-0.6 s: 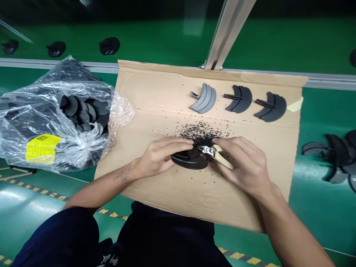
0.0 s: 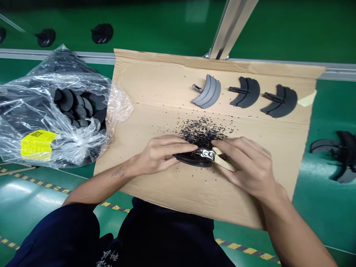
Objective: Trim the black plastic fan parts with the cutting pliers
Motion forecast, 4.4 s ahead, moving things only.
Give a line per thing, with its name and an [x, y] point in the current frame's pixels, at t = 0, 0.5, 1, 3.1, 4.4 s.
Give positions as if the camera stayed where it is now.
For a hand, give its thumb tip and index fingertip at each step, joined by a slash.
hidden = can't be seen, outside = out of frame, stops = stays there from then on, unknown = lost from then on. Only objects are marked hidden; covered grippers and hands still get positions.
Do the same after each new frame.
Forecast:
cutting pliers with cream handles: [218, 158] [215, 160] [228, 148] [258, 153] [258, 153]
black plastic fan part: [193, 159] [194, 164] [189, 153] [341, 102] [205, 152]
left hand: [185, 155]/[200, 147] [186, 159]/[201, 152] [187, 157]/[197, 146] [87, 100]/[93, 99] [78, 78]/[84, 78]
right hand: [211, 155]/[208, 142] [214, 153]/[210, 146] [220, 147]/[220, 139] outside/[337, 82] [205, 153]/[206, 135]

